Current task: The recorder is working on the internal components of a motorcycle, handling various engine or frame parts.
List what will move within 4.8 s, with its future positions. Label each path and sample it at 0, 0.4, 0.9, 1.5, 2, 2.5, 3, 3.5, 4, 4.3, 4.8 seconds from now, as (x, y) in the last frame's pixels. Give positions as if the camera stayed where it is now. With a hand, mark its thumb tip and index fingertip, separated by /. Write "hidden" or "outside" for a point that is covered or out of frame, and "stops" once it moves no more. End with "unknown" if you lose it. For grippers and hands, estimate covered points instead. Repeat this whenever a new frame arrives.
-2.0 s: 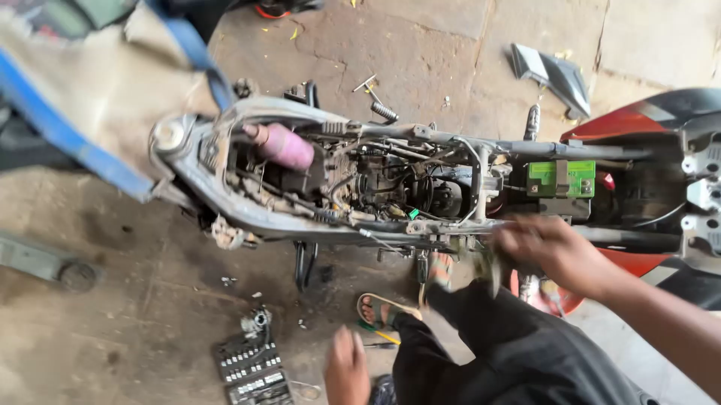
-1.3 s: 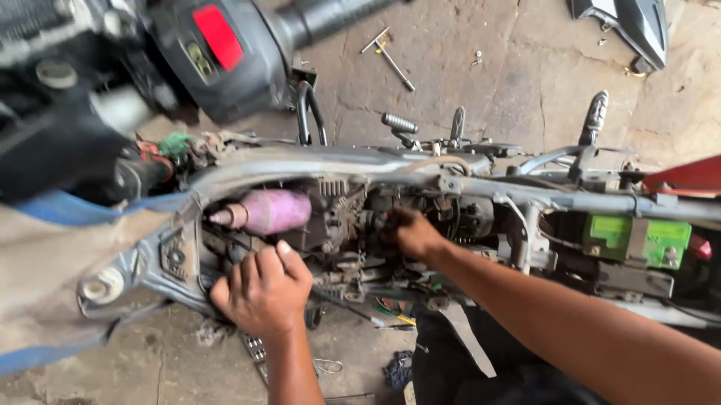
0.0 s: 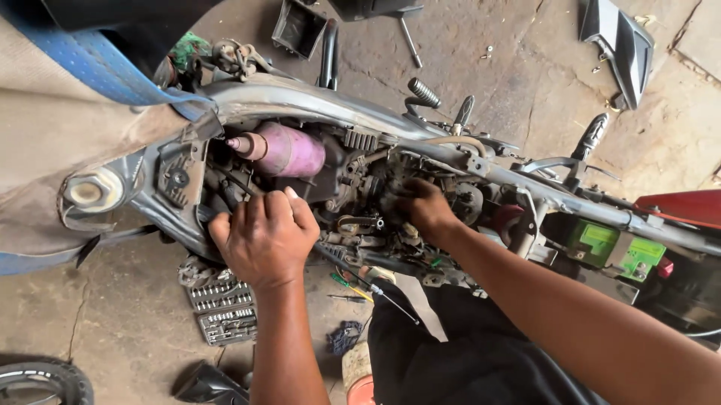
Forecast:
dirty dark rag: (398, 196) (386, 198) (397, 201) (409, 197) (401, 210) (392, 200) (386, 202) (388, 203) (395, 199) (391, 198) (407, 194)
left hand: (283, 188)/(280, 214) (287, 188)/(282, 215) (288, 185)/(282, 211) (293, 182)/(288, 209) (300, 180)/(293, 207) stops
right hand: (400, 201)/(397, 189) (382, 212)/(386, 184) (389, 212)/(392, 186) (396, 207)/(400, 194) (391, 211)/(393, 193) (372, 217)/(378, 217) (377, 227)/(382, 216) (394, 209)/(381, 211) (389, 220)/(400, 222) (392, 201)/(396, 208) (403, 209)/(415, 183)

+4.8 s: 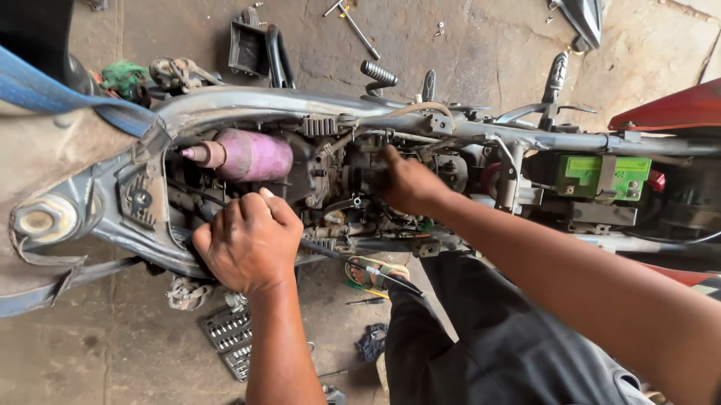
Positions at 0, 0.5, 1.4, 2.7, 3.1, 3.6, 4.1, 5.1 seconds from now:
dirty dark rag: (377, 174) (363, 170) (371, 176) (352, 173) (357, 166) (387, 177) (355, 172) (355, 158)
left hand: (259, 189)/(260, 216) (263, 185)/(263, 212) (266, 186)/(266, 212) (255, 191)/(256, 218) (248, 199)/(251, 224) (248, 194)/(252, 219) (249, 194)/(253, 219) (242, 190)/(243, 213)
right hand: (377, 190)/(382, 162) (373, 186)/(372, 182) (374, 183)/(374, 188) (369, 178)/(364, 166) (359, 182)/(362, 177) (382, 190)/(370, 187) (351, 182)/(357, 174) (357, 179)/(376, 152)

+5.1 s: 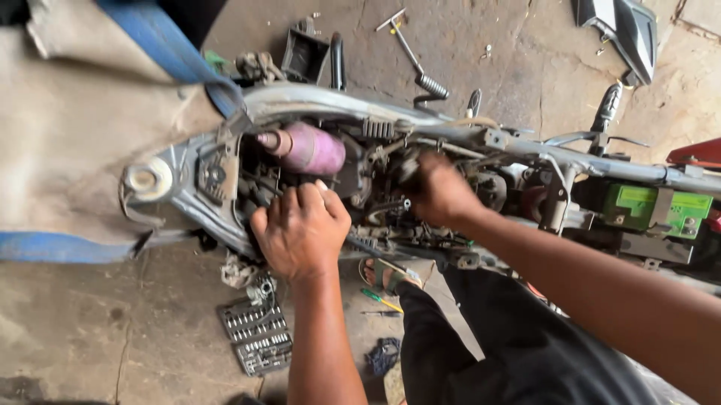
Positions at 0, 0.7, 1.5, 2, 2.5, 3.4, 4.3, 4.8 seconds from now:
pink squeeze bottle with nozzle: (306, 149) (306, 149) (291, 141) (451, 216) (474, 172) (437, 181) (516, 206) (458, 172)
left hand: (315, 184)/(313, 205) (312, 177)/(310, 203) (339, 126)/(252, 136) (512, 235)/(449, 209) (454, 192)/(410, 162) (465, 180)/(433, 175) (474, 235)/(469, 218) (412, 121)/(400, 123)
right hand: (409, 193)/(430, 169) (409, 177)/(409, 177) (437, 378)/(418, 350) (513, 255)/(522, 159) (515, 192)/(476, 159) (476, 185)/(467, 176) (547, 240)/(552, 170) (513, 179)/(514, 179)

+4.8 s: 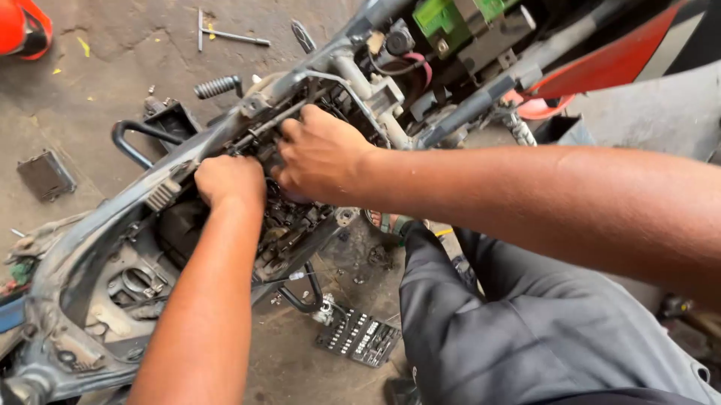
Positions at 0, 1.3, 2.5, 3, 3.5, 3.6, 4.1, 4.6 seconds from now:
pink squeeze bottle with nozzle: (291, 189) hidden (288, 170) (289, 164) (304, 169) (305, 168) (299, 168) (298, 167)
left hand: (243, 172)/(244, 176) (276, 147)/(265, 142) (308, 204)/(271, 198) (311, 202)/(262, 195) (316, 196)/(310, 203) (316, 202)/(311, 204) (292, 209)/(288, 208) (297, 218)/(254, 200)
right hand: (304, 177)/(312, 169) (253, 180)/(257, 166) (321, 186)/(263, 153) (326, 181)/(263, 137) (332, 177)/(275, 159) (327, 171)/(279, 157) (319, 167)/(277, 158) (318, 166)/(276, 154)

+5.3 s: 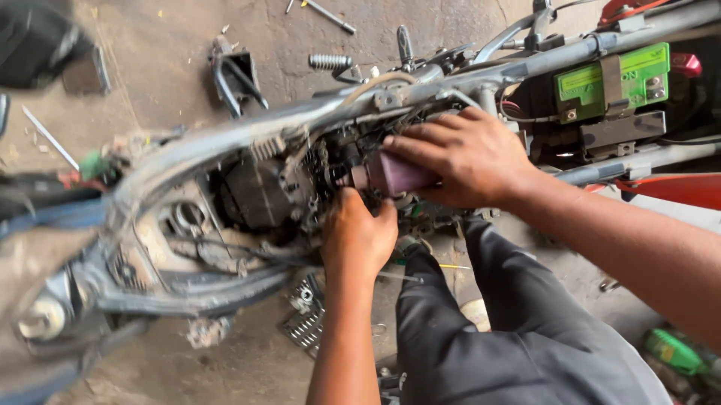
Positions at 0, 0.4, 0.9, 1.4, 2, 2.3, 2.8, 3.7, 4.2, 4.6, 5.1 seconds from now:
pink squeeze bottle with nozzle: (400, 171) (411, 308) outside (610, 192) (553, 126) (574, 117) (603, 113) (575, 137) (525, 142) (478, 170) (468, 169)
black cable with connector: hidden hidden hidden hidden (420, 170) (420, 170) (420, 170) (420, 170) (405, 168) (414, 164) (414, 160)
left hand: (385, 205)/(358, 201) (433, 335)/(373, 336) outside (406, 166)/(401, 154) (394, 179)/(393, 173) (389, 146)/(373, 139) (349, 183)/(343, 181) (375, 188)/(368, 190) (387, 151)/(404, 154) (399, 149)/(409, 140) (403, 142)/(413, 137)
right hand: (423, 198)/(387, 143) (427, 287)/(391, 264) outside/(495, 380) (593, 244)/(591, 155) (540, 176)/(536, 85) (557, 170)/(551, 83) (584, 165)/(581, 75) (559, 187)/(551, 102) (519, 191)/(502, 113) (494, 215)/(471, 130) (480, 207)/(463, 130)

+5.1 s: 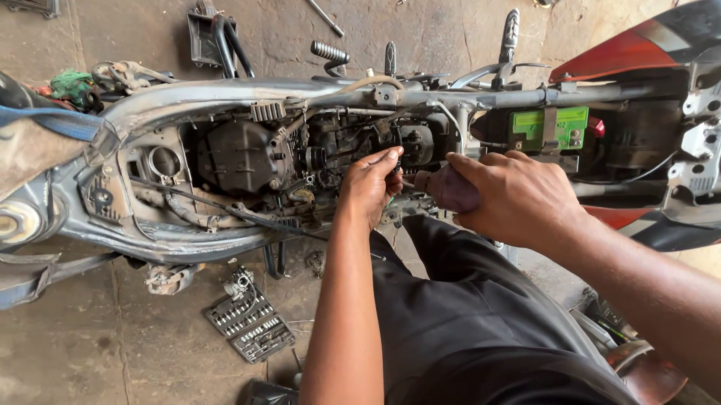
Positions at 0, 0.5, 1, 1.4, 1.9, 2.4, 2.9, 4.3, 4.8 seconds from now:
pink squeeze bottle with nozzle: (453, 188) (446, 193) (447, 186) (495, 212) (517, 211) (517, 198) (505, 192) (432, 173) (435, 185)
left hand: (394, 152)/(402, 150) (391, 186)/(386, 151) (393, 167)/(398, 162) (421, 159)/(411, 157) (369, 139)/(366, 135) (384, 124)/(380, 115) (395, 121)/(386, 110) (399, 129)/(413, 139) (385, 130)/(391, 138)
right hand: (457, 221)/(455, 154) (462, 219)/(449, 159) (458, 221)/(445, 149) (486, 251)/(498, 171) (504, 245)/(515, 174) (505, 231)/(515, 161) (497, 224)/(502, 157) (420, 164)/(440, 174) (423, 190)/(440, 172)

